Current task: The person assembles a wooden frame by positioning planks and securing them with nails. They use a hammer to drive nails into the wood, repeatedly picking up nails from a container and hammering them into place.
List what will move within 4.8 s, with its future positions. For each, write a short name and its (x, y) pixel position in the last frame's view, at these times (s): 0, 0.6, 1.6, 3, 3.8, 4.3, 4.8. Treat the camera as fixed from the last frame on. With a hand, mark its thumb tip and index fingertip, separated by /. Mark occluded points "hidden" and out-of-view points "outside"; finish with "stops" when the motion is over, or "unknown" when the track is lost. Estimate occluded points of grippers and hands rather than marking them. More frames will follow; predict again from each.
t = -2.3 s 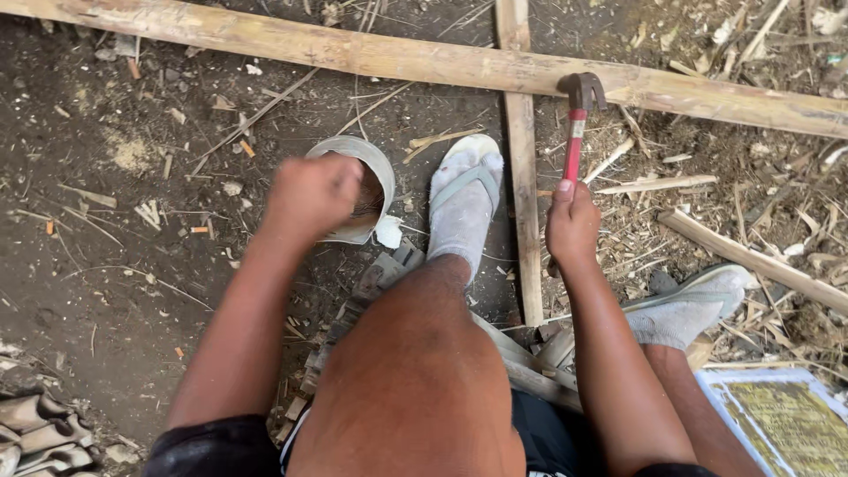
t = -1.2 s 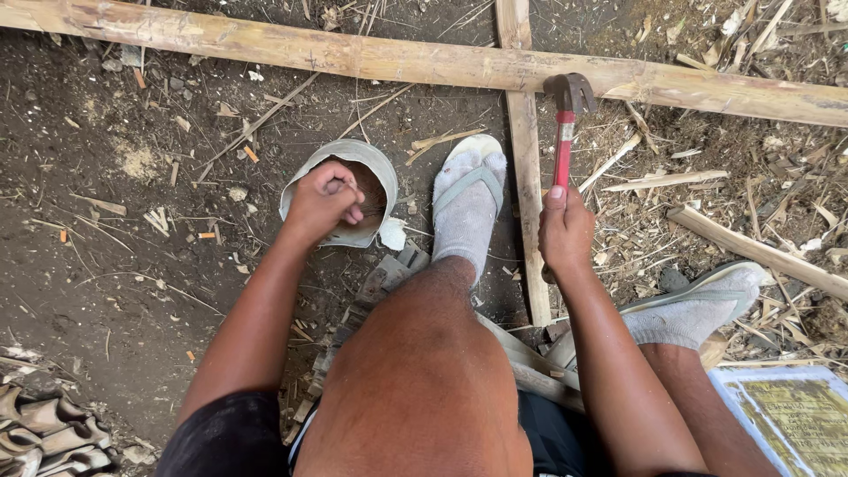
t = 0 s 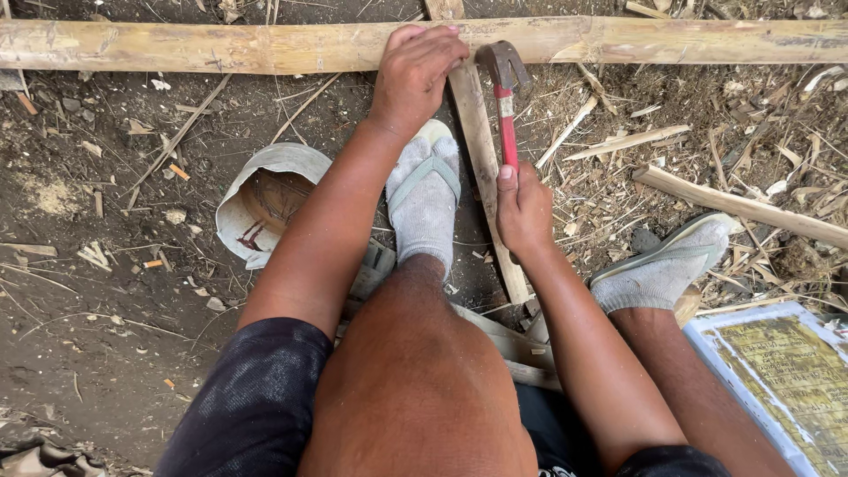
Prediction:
red-handled claw hammer: (509, 138) (559, 199) (511, 130) (510, 151) (512, 150) (510, 119) (510, 121)
long split bamboo plank: (378, 48) (378, 48) (378, 48) (291, 30) (321, 49) stops
steel nail: (461, 49) (456, 46) (459, 47) outside hidden hidden hidden
steel nail: hidden hidden hidden hidden hidden (355, 154) (455, 49)
left hand: (451, 54)/(465, 52) (452, 56)/(463, 50) (452, 54)/(458, 36) (157, 62)/(160, 5) (327, 182)/(328, 180) (356, 179)/(354, 152) (448, 49)/(457, 37)
right hand: (507, 169)/(507, 184) (530, 216)/(507, 212) (511, 163)/(505, 179) (508, 179)/(502, 202) (505, 176)/(504, 192) (507, 141)/(513, 155) (506, 148)/(513, 162)

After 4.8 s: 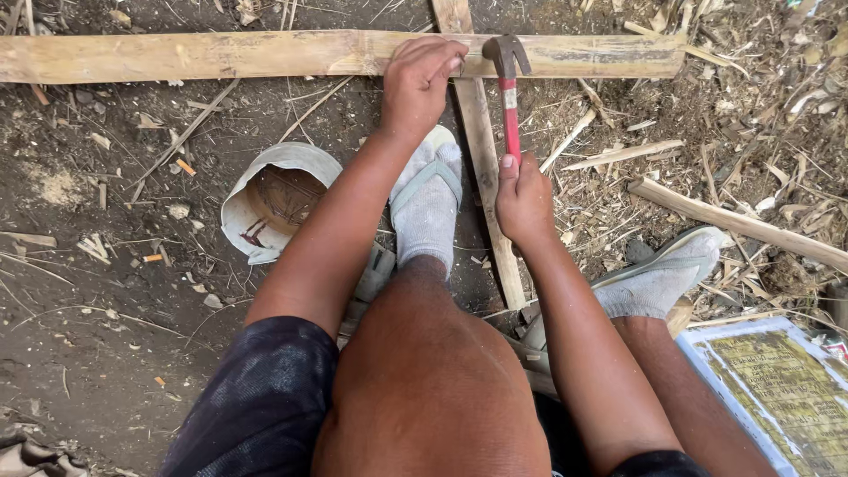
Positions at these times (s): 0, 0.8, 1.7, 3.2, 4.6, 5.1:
red-handled claw hammer: (511, 130) (516, 132) (504, 157) (593, 216) stops
long split bamboo plank: (331, 53) (331, 53) (331, 53) (291, 101) (190, 195) (229, 197)
left hand: (454, 57)/(463, 47) (457, 72)/(463, 63) (462, 75)/(468, 63) (377, 116)/(370, 43) (286, 134)/(280, 140) unknown
right hand: (507, 155)/(513, 170) (510, 156)/(516, 170) (505, 186)/(505, 191) (593, 122)/(593, 108) (548, 252)/(547, 214) unknown

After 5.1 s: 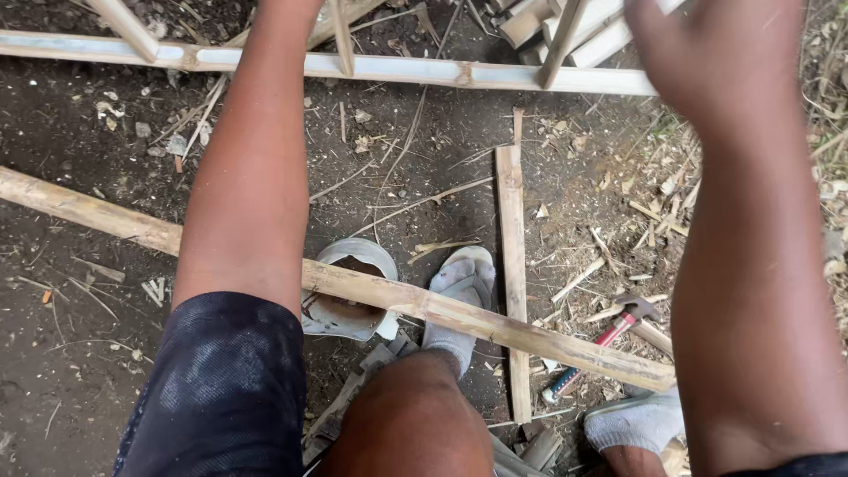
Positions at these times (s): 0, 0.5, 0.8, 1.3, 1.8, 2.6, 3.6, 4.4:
long split bamboo plank: (325, 278) (325, 278) (325, 278) (325, 278) (325, 278) (325, 278) (315, 265) (360, 388)
bamboo frame with rail and crosspieces: (347, 64) (308, 165) (322, 219) (331, 192) (316, 209) (295, 295) (359, 219) (344, 181)

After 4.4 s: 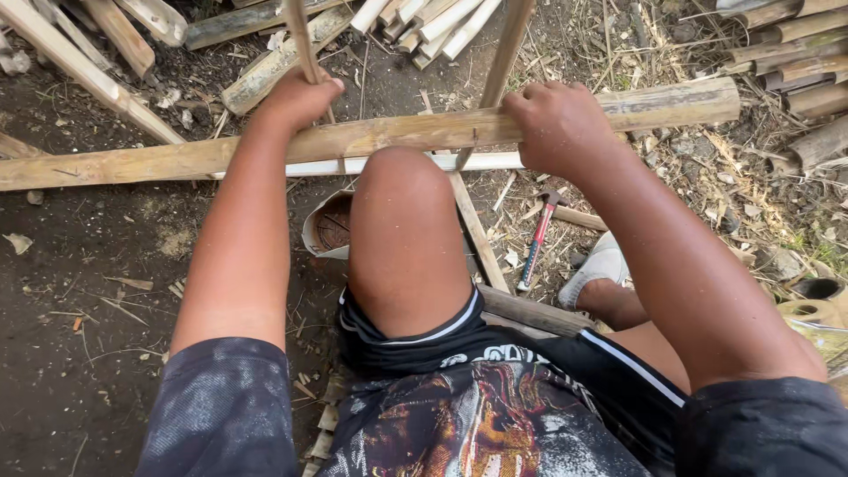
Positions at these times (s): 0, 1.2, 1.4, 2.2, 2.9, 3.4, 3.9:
long split bamboo plank: (371, 138) (383, 146) (392, 154) (383, 149) (378, 48) (375, 57) (411, 95)
bamboo frame with rail and crosspieces: (329, 117) (329, 119) (331, 127) (298, 102) (323, 116) stops
left hand: (339, 86)/(334, 88) (335, 94)/(329, 96) (328, 95)/(318, 98) (329, 117)/(294, 99) (174, 16)/outside outside (498, 94)/outside
right hand: (531, 136)/(514, 106) (529, 146)/(520, 113) (532, 152)/(522, 124) (557, 138)/(553, 107) (667, 36)/outside (611, 61)/outside (603, 72)/(579, 24)

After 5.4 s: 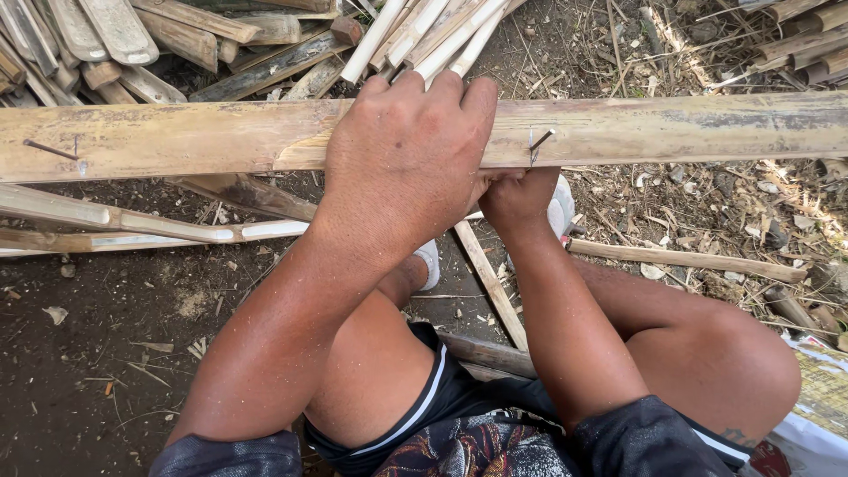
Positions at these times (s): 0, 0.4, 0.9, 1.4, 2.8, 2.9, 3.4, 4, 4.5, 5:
red-handled claw hammer: (566, 242) (566, 242) hidden hidden (589, 277) (590, 277) (658, 302) outside (720, 93) outside
long split bamboo plank: (398, 135) (399, 135) (467, 149) (429, 144) (411, 94) (409, 93) (409, 88) (393, 82) (396, 96) (406, 99)
left hand: (475, 158)/(466, 113) (477, 156)/(460, 112) (470, 166)/(460, 123) (472, 168)/(458, 122) (457, 88)/(460, 66) (457, 95)/(457, 68) (457, 83)/(454, 64) (454, 75)/(452, 59) (524, 140)/(457, 68) (513, 139)/(450, 80)
right hand: (486, 146)/(492, 126) (480, 137)/(489, 116) (515, 295)/(523, 296) (542, 182)/(524, 186) (586, 257)/(554, 264) (589, 258)/(555, 265) (640, 306)/(612, 299) outside (699, 113)/(698, 131) outside

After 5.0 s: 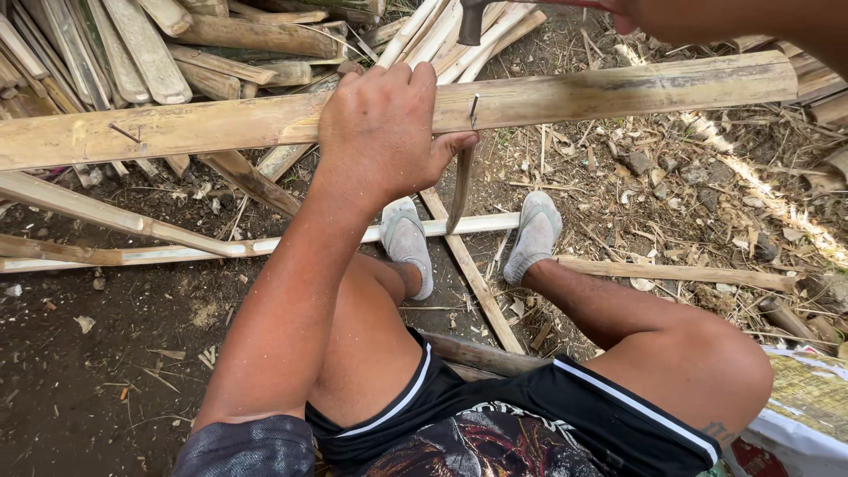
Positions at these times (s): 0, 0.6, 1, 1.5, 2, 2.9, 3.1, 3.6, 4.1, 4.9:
red-handled claw hammer: (603, 7) (588, 37) (594, 42) (617, 240) (533, 234) (644, 196) (617, 170) (716, 138) (822, 204) (752, 208)
left hand: (474, 142)/(419, 96) (473, 142)/(422, 95) (477, 140)/(424, 93) (475, 144)/(425, 89) (483, 140)/(431, 85) (427, 97)/(428, 83) (420, 104)/(424, 88) (430, 97)/(430, 87) stops
right hand: (601, 7)/(614, 21) (604, 35)/(602, 37) (602, 38)/(583, 34) (598, 255)/(597, 229) (524, 220)/(513, 211) (627, 232)/(634, 192) (626, 192)/(634, 188) (670, 152)/(670, 155) (789, 120)/(737, 128) (748, 102)/(701, 129)

